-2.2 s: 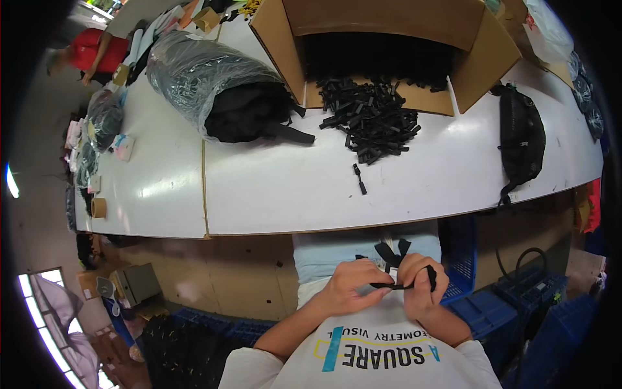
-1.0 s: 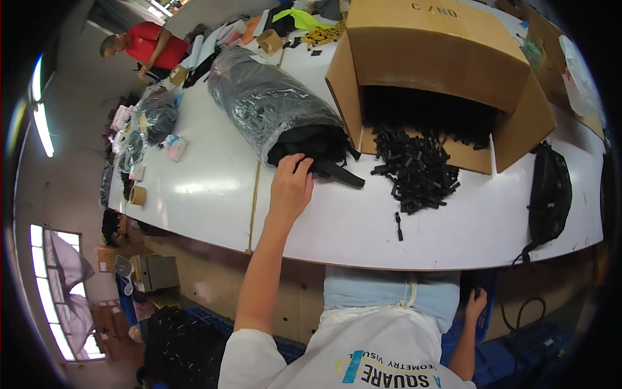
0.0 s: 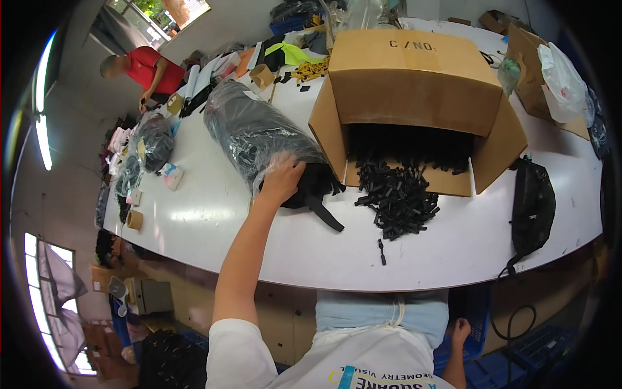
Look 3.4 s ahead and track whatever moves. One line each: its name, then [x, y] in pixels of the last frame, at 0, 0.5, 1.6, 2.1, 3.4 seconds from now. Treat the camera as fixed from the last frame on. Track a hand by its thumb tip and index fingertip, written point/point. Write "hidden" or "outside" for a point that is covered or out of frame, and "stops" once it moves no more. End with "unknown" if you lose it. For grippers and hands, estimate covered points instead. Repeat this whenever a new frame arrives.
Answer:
bundle of black fabric strips: hidden hidden [233, 140] [318, 237] [355, 237]
left hand: [293, 178]/[300, 168] [290, 179]/[299, 160] [246, 146]/[239, 150] [317, 239]/[316, 240] [256, 236]/[248, 226]
right hand: [459, 320]/[459, 320] [457, 318]/[457, 318] [413, 314]/[417, 305] [338, 274]/[333, 240] [389, 269]/[393, 256]

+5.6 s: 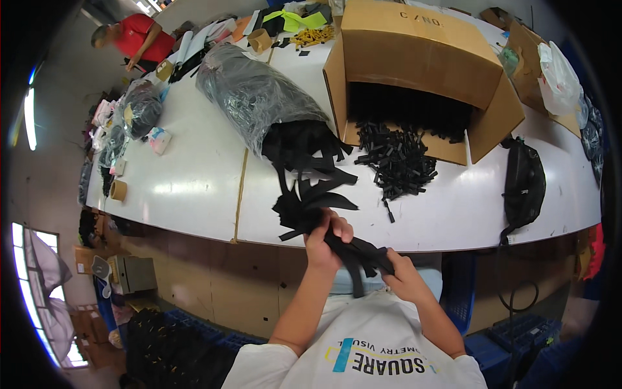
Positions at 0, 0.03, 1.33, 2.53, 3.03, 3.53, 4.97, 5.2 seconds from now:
bundle of black fabric strips: [330, 231] [329, 232] [379, 225] [326, 247] [365, 232] [358, 241] [370, 285] [358, 283]
left hand: [325, 216]/[328, 214] [321, 216]/[324, 212] [390, 249]/[375, 232] [339, 243]/[343, 240] [375, 231]/[372, 221] [363, 240]/[362, 225] [377, 284]/[378, 267] [369, 283]/[367, 269]
right hand: [385, 275]/[380, 256] [387, 276]/[381, 257] [389, 233]/[385, 208] [516, 215]/[502, 233] [369, 223]/[371, 226] [359, 233]/[369, 221] [400, 241]/[395, 251] [407, 248]/[399, 250]

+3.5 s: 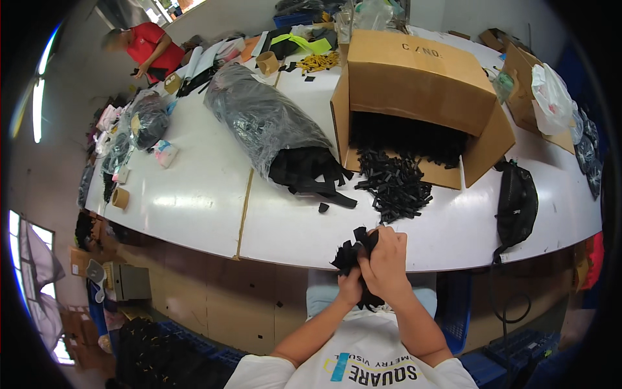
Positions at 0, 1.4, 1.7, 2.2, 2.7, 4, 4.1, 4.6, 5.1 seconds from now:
bundle of black fabric strips: [357, 261] [367, 302] [355, 300] [347, 286] [332, 281] [351, 266] [344, 267] [347, 261] [361, 280]
left hand: [361, 261]/[360, 246] [373, 302]/[375, 285] [366, 301]/[364, 288] [356, 289]/[356, 278] [343, 280]/[349, 278] [361, 279]/[366, 273] [362, 276]/[364, 270] [359, 264]/[364, 259] [376, 311]/[369, 292]
right hand: [358, 253]/[368, 243] [396, 261]/[391, 270] [402, 267]/[395, 269] [413, 286]/[399, 288] [359, 309]/[359, 303] [351, 294]/[350, 294] [352, 296]/[352, 294] [364, 293]/[357, 293] [373, 305]/[376, 302]

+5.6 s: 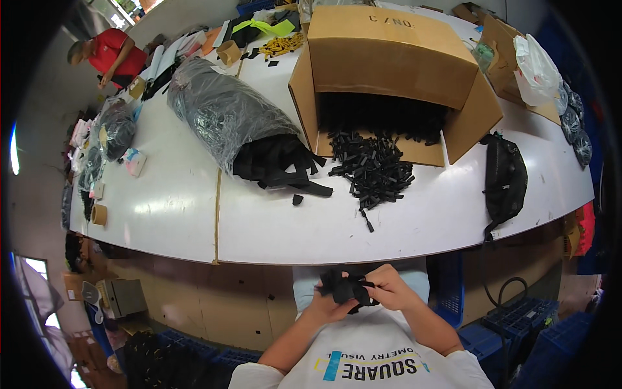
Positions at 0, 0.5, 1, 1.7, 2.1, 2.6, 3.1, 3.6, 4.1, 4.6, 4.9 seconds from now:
bundle of black fabric strips: [343, 289] [326, 277] [307, 270] [338, 268] [344, 272] [348, 276] [352, 274] [336, 273] [325, 281] [324, 293] [330, 305]
black zipper slider with pull tab: [366, 221] [366, 221] [362, 201] [370, 272] [374, 275] [376, 282] [379, 280] [372, 268] [372, 278] [374, 288] [386, 304]
left hand: [361, 297]/[357, 293] [345, 284]/[343, 281] [328, 277]/[323, 278] [358, 281]/[358, 273] [362, 284]/[363, 275] [360, 289]/[364, 279] [361, 290]/[364, 283] [359, 285]/[357, 276] [353, 294]/[348, 289] [352, 304]/[345, 301] [345, 323]/[353, 301]
right hand: [361, 292]/[366, 297] [352, 276]/[356, 280] [357, 213]/[363, 209] [373, 275]/[374, 269] [373, 284]/[371, 276] [376, 287]/[376, 283] [377, 288]/[376, 283] [369, 288]/[363, 280] [357, 289]/[356, 284] [364, 304]/[361, 298] [369, 316]/[367, 308]

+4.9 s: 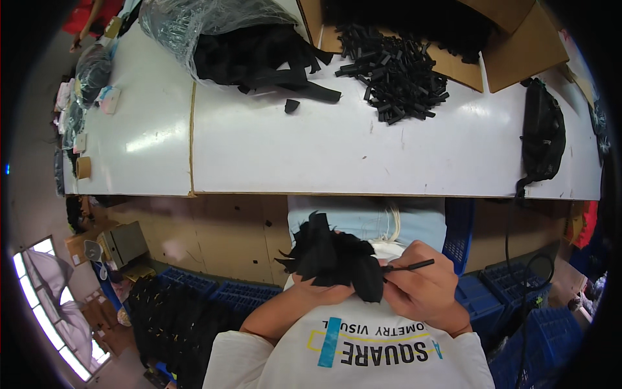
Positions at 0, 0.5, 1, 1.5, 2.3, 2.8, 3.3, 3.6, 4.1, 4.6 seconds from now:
bundle of black fabric strips: [332, 257] [345, 262] [351, 258] [356, 255] [355, 263] [359, 261] [364, 246] [366, 240] [360, 234] [378, 244]
black zipper slider with pull tab: [410, 266] [409, 243] [409, 237] [397, 239] [397, 244] hidden hidden hidden hidden hidden
left hand: [351, 283]/[364, 254] [368, 261]/[359, 261] [360, 264]/[369, 252] [370, 275]/[376, 262] [361, 285]/[370, 264] [369, 282]/[377, 266] [379, 272]/[385, 263] [380, 267]/[382, 259] [385, 265]/[390, 252] [385, 274]/[397, 263]
right hand: [384, 278]/[385, 271] [390, 269]/[391, 260] [391, 265]/[391, 258] [386, 278]/[395, 271] [382, 281]/[392, 276] [384, 284]/[396, 271] [386, 276]/[398, 269] [386, 267]/[398, 265] [400, 263]/[405, 261] [406, 278]/[414, 273]

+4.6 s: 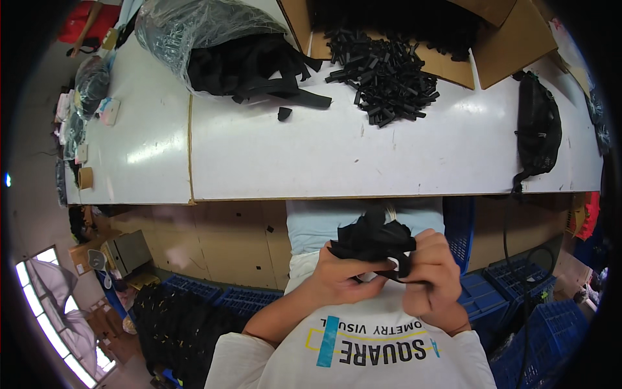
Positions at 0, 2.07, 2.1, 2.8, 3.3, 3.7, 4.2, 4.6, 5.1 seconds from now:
bundle of black fabric strips: [372, 245] [352, 216] [352, 215] [319, 209] [320, 208] [339, 195] [345, 206] stops
single black zipper strip: hidden [405, 230] [405, 229] [401, 125] [397, 113] [414, 229] [415, 237] [411, 239] [409, 238]
black zipper slider with pull tab: hidden hidden hidden hidden hidden [377, 207] [381, 224] [379, 223] [378, 219]
left hand: [380, 274]/[391, 263] [378, 238]/[371, 229] [375, 236]/[370, 227] [341, 217]/[341, 209] [341, 216]/[336, 209] [360, 218]/[364, 206] [367, 227]/[372, 218] stops
right hand: [399, 277]/[406, 272] [389, 220]/[388, 230] [389, 220]/[388, 230] [387, 126]/[394, 119] [395, 113]/[399, 103] [387, 214]/[391, 209] [382, 226]/[386, 220] [387, 220]/[386, 219] [386, 220]/[386, 219]

